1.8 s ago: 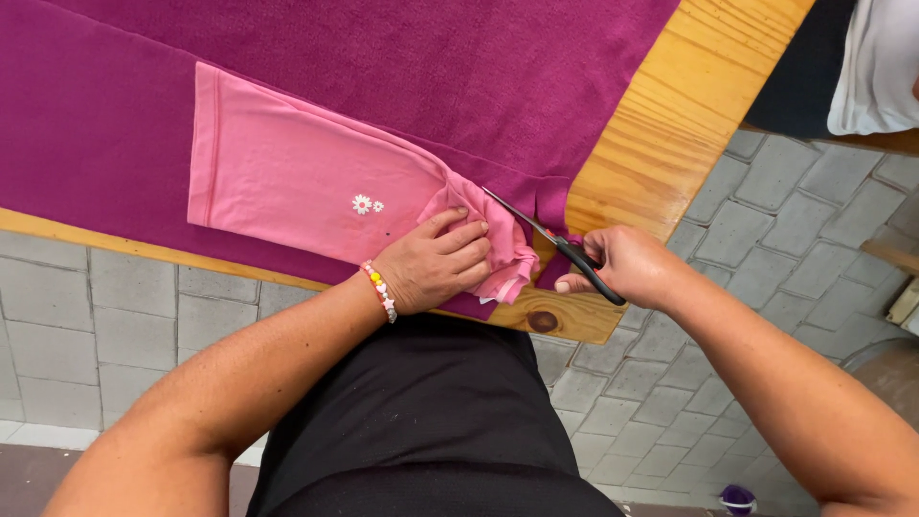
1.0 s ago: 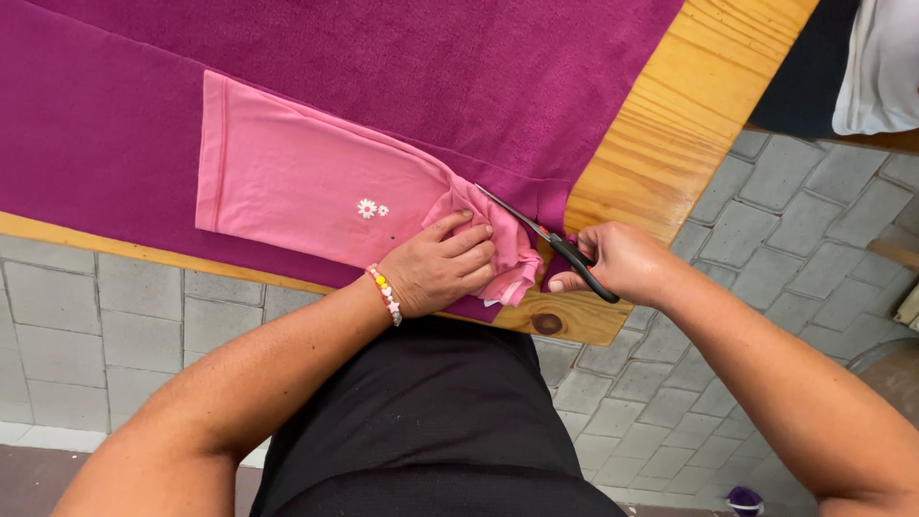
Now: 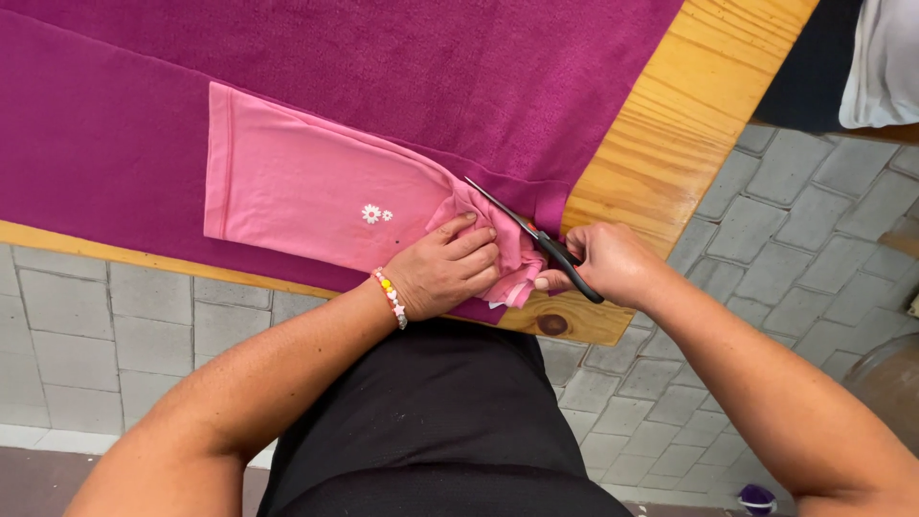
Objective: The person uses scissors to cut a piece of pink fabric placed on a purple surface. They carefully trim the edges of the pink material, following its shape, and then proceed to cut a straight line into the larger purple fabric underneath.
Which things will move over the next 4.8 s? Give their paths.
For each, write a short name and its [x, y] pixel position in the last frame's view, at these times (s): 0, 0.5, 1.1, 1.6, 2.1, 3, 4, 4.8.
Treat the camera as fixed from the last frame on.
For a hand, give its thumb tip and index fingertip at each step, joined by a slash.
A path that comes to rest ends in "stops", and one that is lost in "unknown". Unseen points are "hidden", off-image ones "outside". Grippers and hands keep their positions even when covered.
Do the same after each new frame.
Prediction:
black-handled scissors: [540, 238] [531, 237] [524, 233] [519, 229] [515, 224] [508, 215] [515, 203] [503, 203]
left hand: [493, 270]/[503, 264] [493, 271]/[502, 265] [493, 271]/[502, 265] [492, 269]/[503, 264] [492, 269]/[504, 264] [492, 272]/[497, 266] [456, 287]/[476, 222] [454, 288]/[477, 222]
right hand: [542, 289]/[580, 273] [525, 284]/[572, 281] [517, 281]/[560, 277] [509, 276]/[553, 272] [505, 272]/[550, 269] [518, 263]/[544, 262] [520, 255]/[562, 230] [496, 251]/[547, 238]

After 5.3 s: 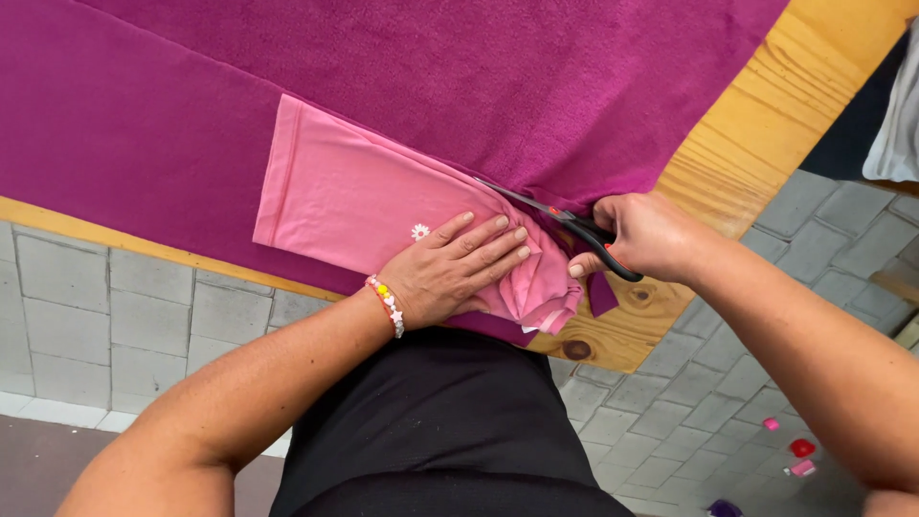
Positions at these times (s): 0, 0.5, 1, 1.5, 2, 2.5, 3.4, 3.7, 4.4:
black-handled scissors: [564, 218] [565, 215] [552, 211] [544, 207] [530, 202] [519, 196] [527, 200] [523, 200] [502, 192]
left hand: [495, 309]/[528, 251] [495, 310]/[525, 249] [491, 309]/[523, 249] [412, 267]/[418, 185] [397, 262]/[389, 167] stops
right hand: [572, 272]/[609, 245] [582, 269]/[617, 244] [566, 266]/[605, 242] [556, 258]/[595, 235] [543, 256]/[581, 232] [529, 254]/[570, 228] [538, 257]/[572, 232] [536, 256]/[570, 230] [514, 244]/[550, 219]

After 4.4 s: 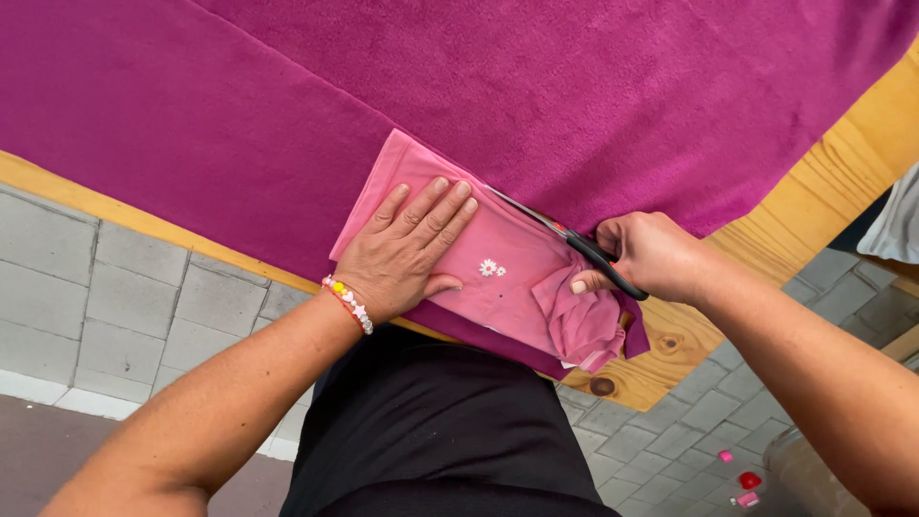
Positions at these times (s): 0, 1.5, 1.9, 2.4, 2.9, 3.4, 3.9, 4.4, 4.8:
black-handled scissors: [569, 237] [544, 222] [535, 215] [525, 210] [517, 204] [504, 196] [488, 185] [474, 177] [467, 176]
right hand: [576, 288]/[611, 269] [546, 275]/[583, 256] [540, 273]/[576, 251] [532, 266]/[571, 248] [522, 255]/[561, 238] [510, 246]/[549, 228] [489, 244]/[533, 222] [477, 235]/[518, 218] [468, 232]/[516, 214]

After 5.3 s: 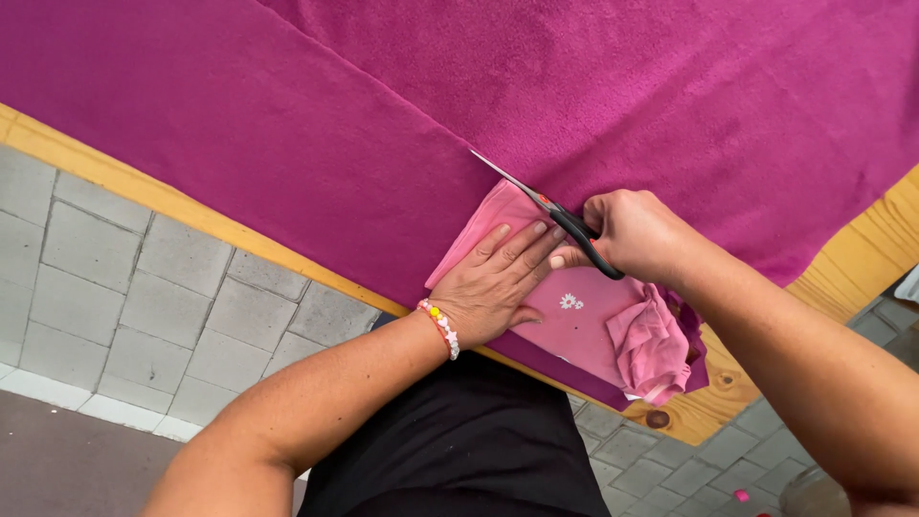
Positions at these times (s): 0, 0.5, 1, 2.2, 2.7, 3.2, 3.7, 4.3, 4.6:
black-handled scissors: [553, 210] [536, 197] [534, 206] [526, 202] [517, 195] [513, 192] [502, 184] [489, 171] [479, 163]
left hand: [547, 323]/[563, 249] [524, 348]/[557, 275] [377, 267]/[445, 181] stops
right hand: [557, 261]/[594, 247] [552, 246]/[589, 234] [531, 261]/[575, 242] [522, 256]/[573, 234] [514, 250]/[564, 228] [510, 248]/[562, 227] [500, 240]/[551, 219] [483, 230]/[536, 209] [472, 223]/[528, 202]

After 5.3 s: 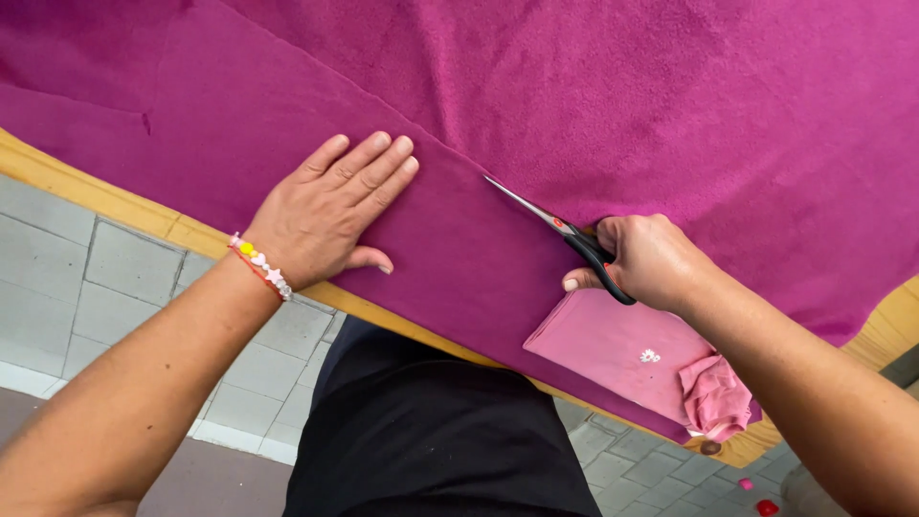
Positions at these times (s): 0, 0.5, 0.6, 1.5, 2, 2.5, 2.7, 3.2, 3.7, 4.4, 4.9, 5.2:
black-handled scissors: [567, 230] [556, 223] [556, 223] [541, 214] [531, 205] [525, 200] [516, 195] [503, 187] [494, 182] [475, 170] [465, 164] [464, 159]
right hand: [567, 286]/[615, 269] [552, 279]/[600, 261] [556, 278]/[601, 262] [535, 276]/[585, 252] [531, 268]/[580, 243] [522, 263]/[574, 238] [512, 257]/[564, 233] [496, 253]/[549, 228] [492, 245]/[543, 223] [469, 236]/[525, 213] [459, 227]/[516, 204] [463, 221]/[516, 203]

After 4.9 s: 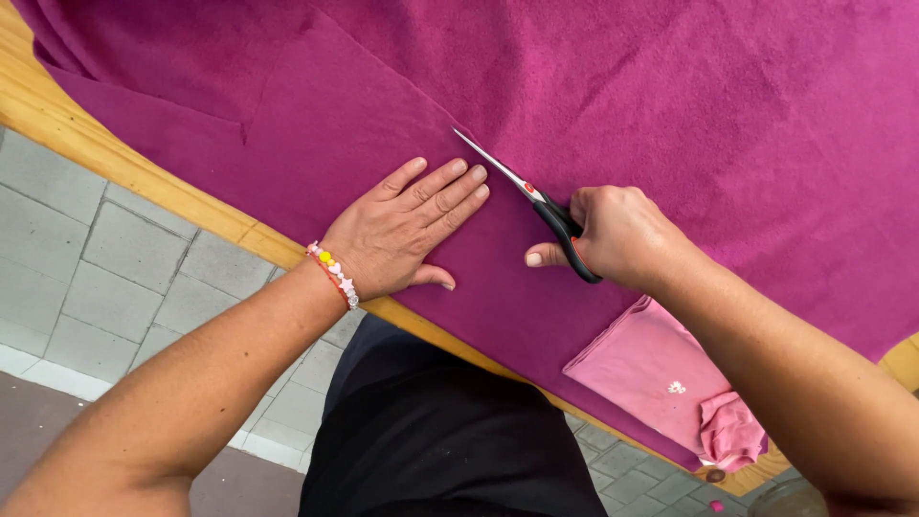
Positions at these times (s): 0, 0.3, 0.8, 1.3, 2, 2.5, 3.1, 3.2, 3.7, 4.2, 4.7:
black-handled scissors: [537, 198] [537, 193] [528, 185] [518, 176] [505, 167] [491, 157] [493, 166] [493, 169] [492, 167] [483, 159] [472, 153]
right hand: [527, 257]/[580, 240] [531, 252]/[582, 239] [521, 246]/[575, 233] [512, 242]/[567, 226] [497, 235]/[553, 217] [489, 223]/[543, 204] [479, 237]/[537, 216] [479, 238]/[538, 216] [485, 224]/[542, 209] [474, 215]/[532, 200] [464, 216]/[522, 201]

